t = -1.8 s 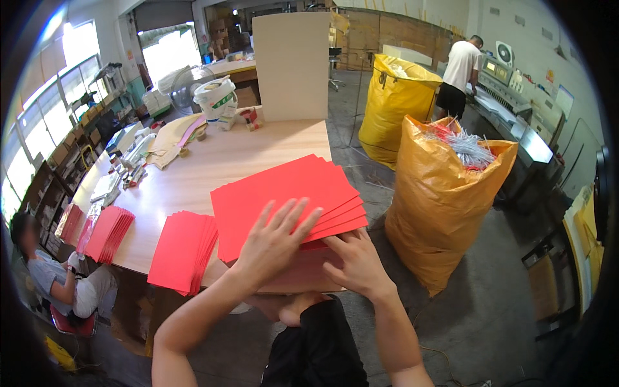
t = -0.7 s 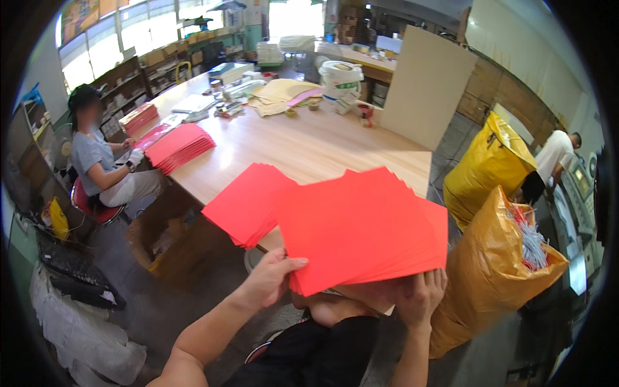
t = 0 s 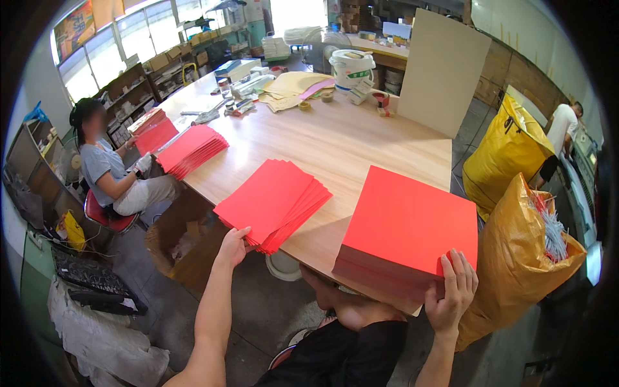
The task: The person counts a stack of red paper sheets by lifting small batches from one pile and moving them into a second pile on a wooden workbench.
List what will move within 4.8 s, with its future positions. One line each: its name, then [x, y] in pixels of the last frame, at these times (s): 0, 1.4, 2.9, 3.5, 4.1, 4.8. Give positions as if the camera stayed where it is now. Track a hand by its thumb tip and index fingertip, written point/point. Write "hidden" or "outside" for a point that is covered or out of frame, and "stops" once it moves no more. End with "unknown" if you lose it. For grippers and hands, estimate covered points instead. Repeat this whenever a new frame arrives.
batch of red paper sheets: [271, 201] [290, 205] stops
left hand: [248, 226]/[252, 222] [426, 249]/[441, 242] [428, 269]/[446, 242] [429, 271]/[456, 233] [431, 263]/[443, 237] [431, 275]/[445, 247]
right hand: [437, 284]/[445, 258] [482, 249]/[478, 271] [486, 242]/[477, 262] [424, 287]/[435, 263] [468, 276]/[469, 291] [483, 242]/[476, 265]

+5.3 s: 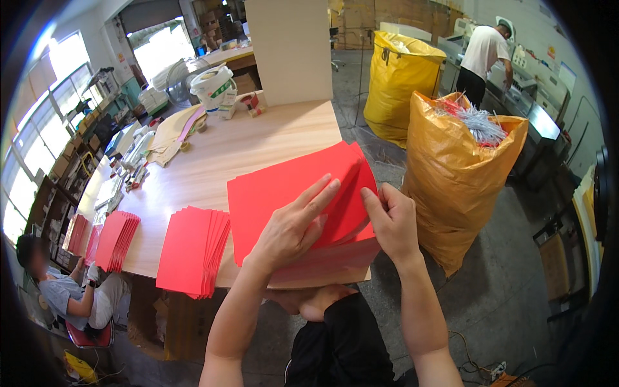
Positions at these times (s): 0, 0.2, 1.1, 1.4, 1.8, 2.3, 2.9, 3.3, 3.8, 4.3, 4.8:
left hand: [327, 220]/[341, 195] [335, 233]/[340, 208] [338, 240]/[347, 198] [340, 232]/[338, 189] [333, 220]/[346, 192] [343, 242]/[344, 211] [338, 237]/[344, 208] [333, 229]/[345, 208] [339, 240]/[344, 207] [341, 239]/[363, 205] [350, 232]/[355, 199]
right hand: [368, 188]/[375, 211] [374, 184]/[378, 207] [349, 254]/[341, 227] [368, 235]/[371, 223] [367, 203]/[384, 219] [375, 191]/[376, 212] [376, 189]/[381, 215] [375, 189]/[380, 212] [392, 195]/[392, 212] [354, 253]/[346, 230] [362, 250]/[354, 228]

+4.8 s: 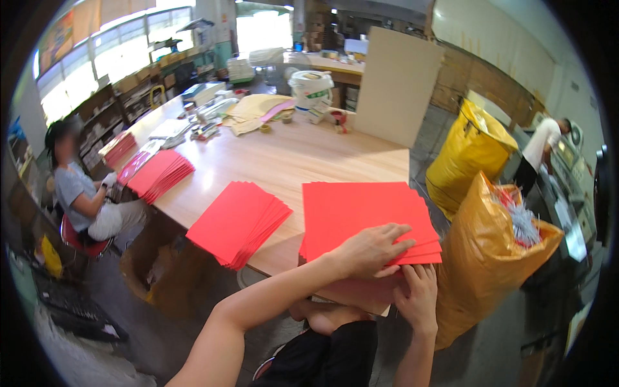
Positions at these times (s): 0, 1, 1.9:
batch of red paper sheets: [366, 220] [357, 234] [289, 218]
left hand: [396, 267]/[413, 242] [326, 273]/[335, 263] [255, 260]/[263, 250]
right hand: [398, 286]/[401, 265] [395, 273]/[414, 255] [400, 278]/[414, 256]

